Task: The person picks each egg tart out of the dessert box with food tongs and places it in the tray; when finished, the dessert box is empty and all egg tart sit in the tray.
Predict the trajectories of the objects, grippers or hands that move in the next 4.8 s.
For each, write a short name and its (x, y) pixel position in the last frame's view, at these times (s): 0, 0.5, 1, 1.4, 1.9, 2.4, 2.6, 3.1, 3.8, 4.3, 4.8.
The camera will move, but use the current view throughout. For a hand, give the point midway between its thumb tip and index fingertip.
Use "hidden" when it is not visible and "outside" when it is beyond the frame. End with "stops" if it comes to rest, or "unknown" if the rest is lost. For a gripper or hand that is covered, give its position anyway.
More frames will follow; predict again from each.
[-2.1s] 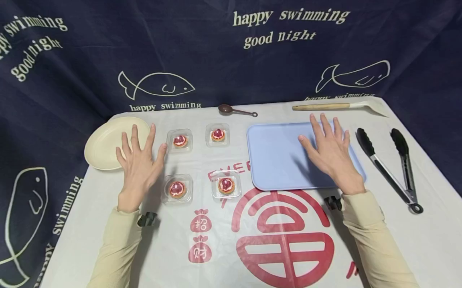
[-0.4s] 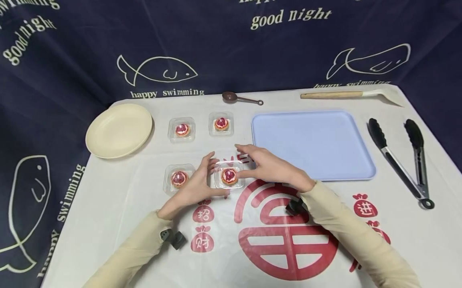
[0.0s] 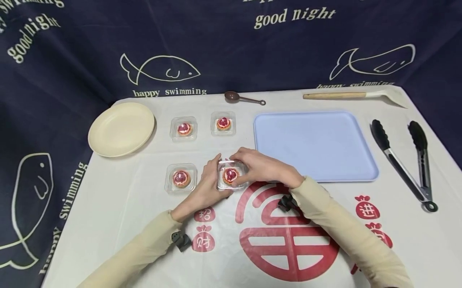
clear plastic box lid: (231, 174) (231, 174) (231, 173) (232, 173) (232, 173) (231, 168) (233, 167) (232, 182) (238, 210) stops
left hand: (230, 173) (232, 172) (232, 172) (233, 172) (234, 172) (231, 170) (230, 166) (232, 182) (235, 214) (231, 214) (187, 174)
right hand: (235, 173) (236, 175) (236, 173) (235, 174) (236, 174) (238, 164) (243, 163) (244, 181) (245, 216) (247, 210) (232, 186)

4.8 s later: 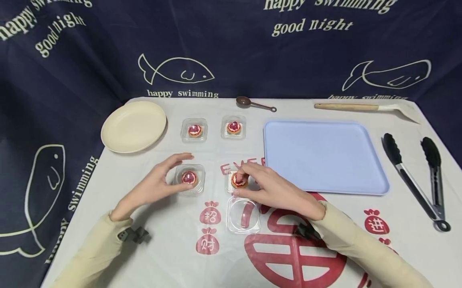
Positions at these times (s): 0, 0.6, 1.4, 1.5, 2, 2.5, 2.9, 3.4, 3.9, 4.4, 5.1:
clear plastic box lid: (189, 178) (189, 178) (191, 177) (191, 177) (191, 176) (191, 176) (190, 176) (187, 171) (184, 171) (188, 191) (188, 211)
left hand: (197, 174) (190, 179) (193, 176) (193, 176) (193, 175) (193, 174) (192, 174) (187, 171) (183, 169) (185, 187) (192, 214)
right hand: (241, 189) (219, 171) (204, 180) (204, 180) (204, 180) (204, 181) (202, 179) (195, 166) (194, 166) (192, 190) (202, 214)

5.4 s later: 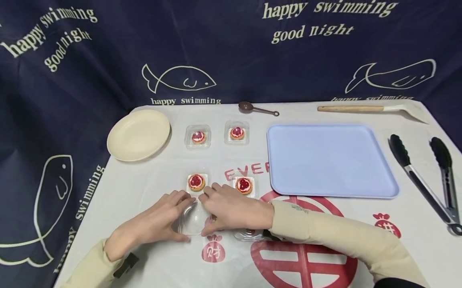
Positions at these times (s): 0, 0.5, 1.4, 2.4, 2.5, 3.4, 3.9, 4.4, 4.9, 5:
clear plastic box lid: (237, 132) (237, 132) (237, 133) (236, 133) (237, 132) (239, 125) (242, 122) (238, 136) (239, 153) (239, 154)
left hand: (196, 221) (207, 177) (229, 131) (239, 138) (239, 138) (238, 125) (241, 120) (236, 132) (237, 158) (236, 161)
right hand: (207, 218) (238, 145) (244, 130) (245, 130) (245, 130) (246, 126) (251, 117) (249, 134) (250, 154) (250, 155)

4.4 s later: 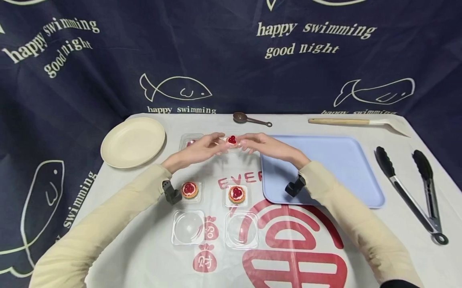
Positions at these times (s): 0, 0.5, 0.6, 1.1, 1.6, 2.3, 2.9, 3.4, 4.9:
clear plastic box lid: (232, 144) (233, 160) (233, 161) (232, 163) stops
left hand: (231, 140) (231, 165) (230, 168) (229, 169) (204, 136) (188, 144) (191, 143) stops
right hand: (243, 142) (244, 161) (244, 162) (246, 165) (246, 155) (224, 145) (202, 137) (201, 144) (200, 141)

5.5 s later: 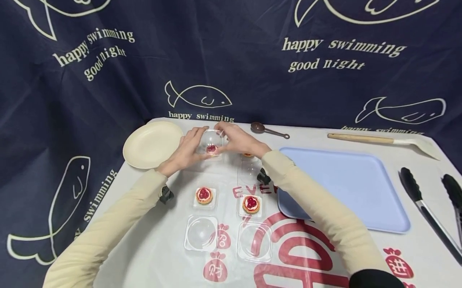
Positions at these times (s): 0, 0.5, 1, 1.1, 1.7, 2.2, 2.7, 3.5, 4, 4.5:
clear plastic box lid: (211, 142) (212, 139) (212, 140) (211, 141) (209, 159) (209, 169) (209, 169) (214, 167) stops
black and steel food tongs: (443, 216) (443, 216) (443, 216) (443, 216) (443, 216) (443, 216) (443, 216) (443, 216) (443, 216) (435, 207)
left hand: (213, 141) (212, 138) (209, 140) (208, 139) (208, 159) (208, 169) (209, 167) (242, 191) (248, 200) (249, 201)
right hand: (218, 141) (219, 141) (221, 138) (222, 139) (219, 158) (220, 170) (222, 171) (300, 160) (430, 184) (445, 214)

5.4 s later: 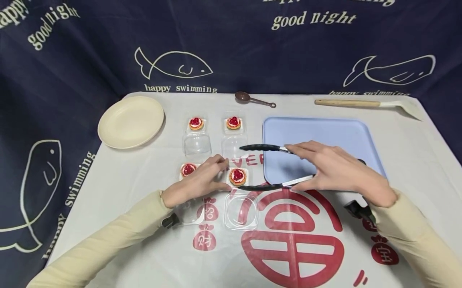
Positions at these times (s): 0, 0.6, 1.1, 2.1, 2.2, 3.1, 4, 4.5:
black and steel food tongs: (295, 166) (284, 162) (278, 164) (337, 138) (336, 137) (335, 139) (303, 149) (261, 158)
egg tart with red topping: (238, 177) (238, 177) (237, 177) (292, 135) stops
left hand: (235, 176) (235, 177) (235, 176) (236, 178) (236, 178) (234, 175) (183, 171) (184, 172)
right hand: (294, 168) (280, 169) (275, 173) (333, 140) (332, 140) (331, 139) (300, 150) (259, 160)

